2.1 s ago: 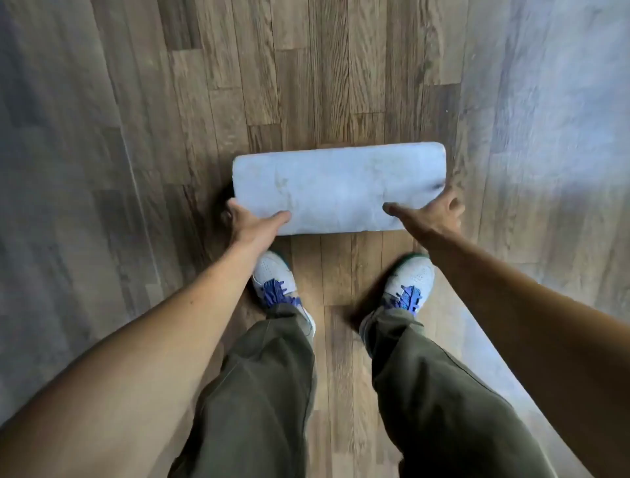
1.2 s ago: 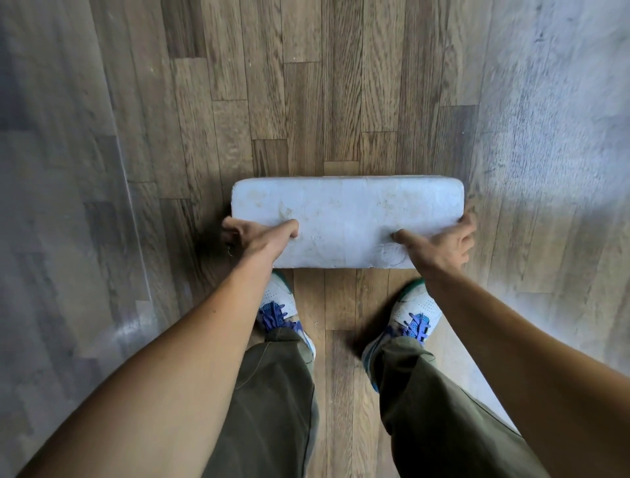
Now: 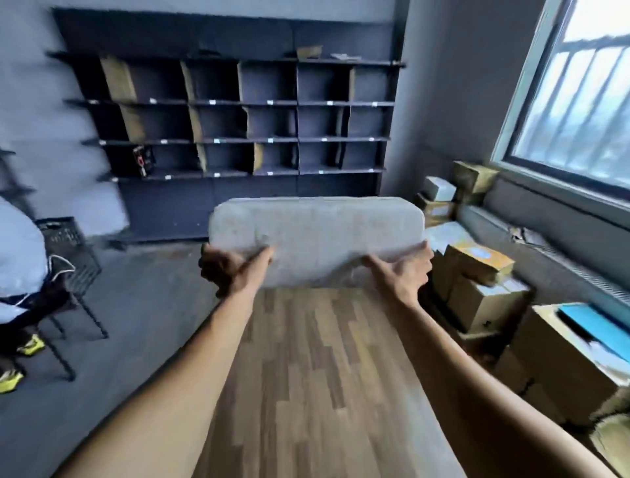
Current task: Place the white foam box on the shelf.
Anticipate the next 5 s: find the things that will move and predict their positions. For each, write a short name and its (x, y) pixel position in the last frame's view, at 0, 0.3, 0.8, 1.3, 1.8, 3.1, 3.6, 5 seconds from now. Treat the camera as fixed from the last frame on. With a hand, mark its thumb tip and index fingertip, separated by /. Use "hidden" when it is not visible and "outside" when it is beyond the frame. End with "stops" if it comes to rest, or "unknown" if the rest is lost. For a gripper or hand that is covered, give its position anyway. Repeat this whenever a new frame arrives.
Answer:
long white foam box: (317, 241) (369, 123) (375, 48) (354, 16) (357, 58) (332, 117) (336, 110) (339, 143)
left hand: (272, 250)/(220, 248) (330, 124)/(268, 124) (345, 63)/(292, 52) (325, 25)/(304, 20) (322, 59)/(312, 61) (305, 128)/(305, 121) (313, 121)/(309, 115) (319, 136)/(318, 142)
right hand: (360, 254)/(414, 241) (415, 136)/(462, 127) (413, 60)/(455, 45) (385, 21)/(417, 8) (385, 63)/(398, 58) (354, 123)/(356, 116) (356, 122)/(360, 115) (359, 139)/(359, 149)

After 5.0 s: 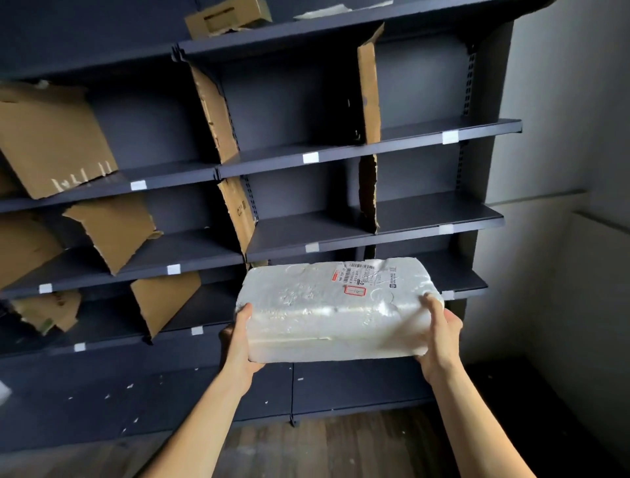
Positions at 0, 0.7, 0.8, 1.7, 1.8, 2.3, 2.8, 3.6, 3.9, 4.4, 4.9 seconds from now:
long white foam box: (339, 309) (265, 326) (251, 325) (197, 295) (193, 294) (200, 270) (192, 251) (182, 245) (182, 244) (179, 240) (179, 240)
left hand: (253, 305)/(258, 317) (141, 316)/(148, 336) (121, 318)/(135, 337) (76, 293)/(96, 304) (73, 299)/(92, 310) (83, 285)/(103, 298) (132, 265)/(136, 275) (128, 258)/(128, 261) (130, 263)/(132, 264) (172, 292)/(168, 291) (294, 315)/(300, 311)
right hand: (421, 293)/(421, 309) (273, 297)/(286, 311) (253, 295)/(271, 306) (207, 253)/(223, 267) (200, 248)/(217, 261) (173, 233)/(198, 236) (155, 244)/(154, 247) (144, 238)/(146, 243) (142, 233)/(147, 239) (190, 278)/(199, 289) (311, 306)/(314, 317)

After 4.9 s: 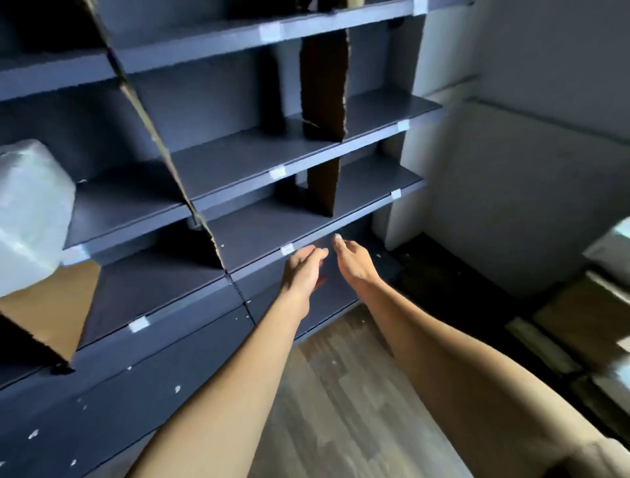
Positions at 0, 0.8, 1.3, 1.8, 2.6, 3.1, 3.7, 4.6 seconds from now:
small white foam box: (612, 250) (612, 250) outside (624, 270) outside outside (614, 24) (563, 55)
left hand: (324, 252)/(320, 247) outside (629, 218)/(599, 218) outside/(621, 221) outside outside outside (605, 23)/(626, 11)
right hand: (334, 235)/(331, 248) outside outside outside outside outside outside outside

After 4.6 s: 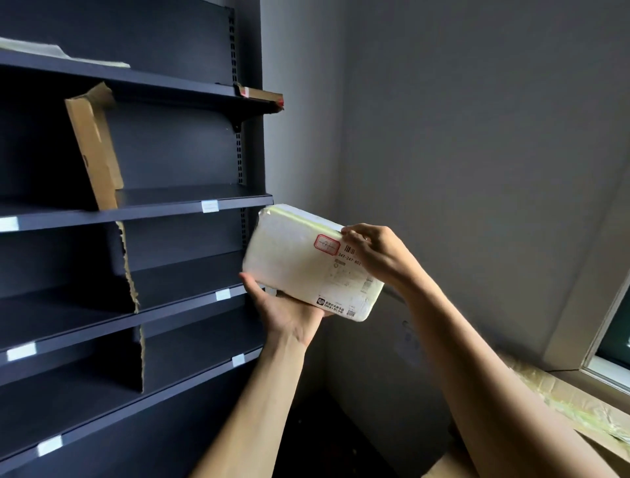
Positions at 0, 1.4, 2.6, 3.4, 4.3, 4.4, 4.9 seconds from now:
small white foam box: (313, 262) (237, 177) (189, 172) (191, 172) stops
left hand: (253, 263)/(303, 248) (181, 162)/(196, 174) (173, 173)/(163, 188) (177, 180)/(135, 185) (176, 194)/(159, 205) (177, 199)/(163, 209) (206, 226)/(186, 208)
right hand: (346, 232)/(338, 235) (273, 163)/(278, 156) (211, 162)/(211, 156) (213, 175)/(229, 177) (233, 193)/(233, 197) (233, 194)/(234, 197) (247, 225)/(250, 217)

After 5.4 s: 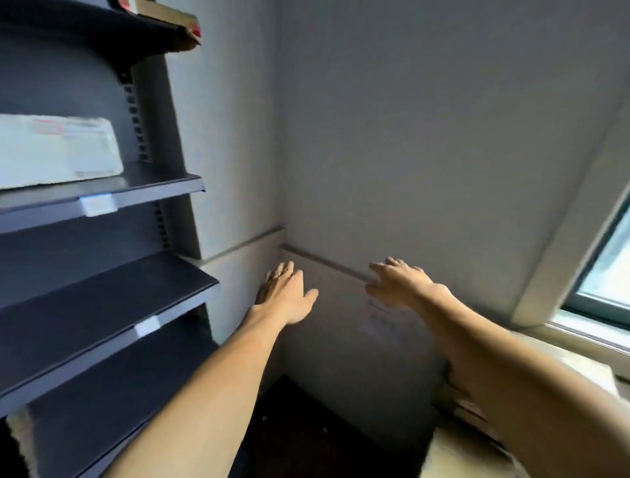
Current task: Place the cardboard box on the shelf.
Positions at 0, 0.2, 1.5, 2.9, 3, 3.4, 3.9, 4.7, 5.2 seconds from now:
taped brown cardboard box: (573, 365) (573, 365) (538, 344) outside outside outside outside outside outside
left hand: (314, 285)/(297, 270) (422, 292)/(405, 271) (490, 339)/(451, 338) (461, 471)/(446, 454) outside/(440, 467) outside/(422, 470) outside/(433, 461) (405, 456)/(419, 454) outside/(425, 463)
right hand: (365, 286)/(370, 266) (462, 297)/(468, 280) (565, 373)/(590, 386) outside outside outside outside outside outside

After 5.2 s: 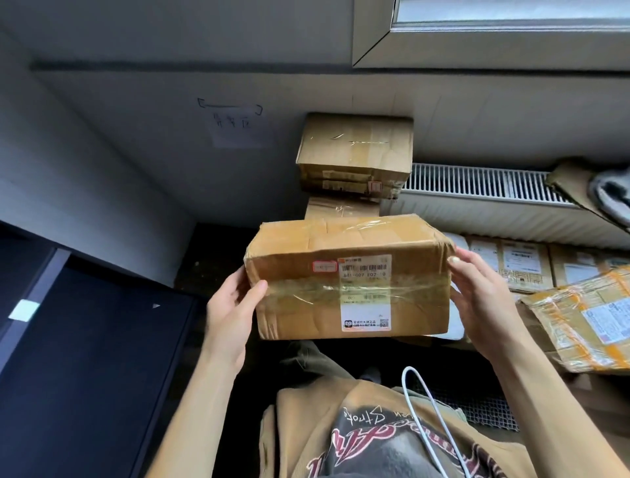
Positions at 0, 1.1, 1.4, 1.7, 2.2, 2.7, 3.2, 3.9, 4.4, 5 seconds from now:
taped brown cardboard box: (350, 278) (363, 296) (348, 312) (320, 344) outside outside outside hidden hidden hidden
left hand: (264, 282)/(259, 261) (318, 297)/(295, 283) (291, 319)/(277, 307) (257, 360)/(248, 352) outside outside outside unknown
right hand: (451, 262)/(438, 250) (448, 271)/(447, 257) (425, 282)/(423, 267) (395, 291)/(389, 282) (277, 420)/(273, 386) outside outside outside unknown

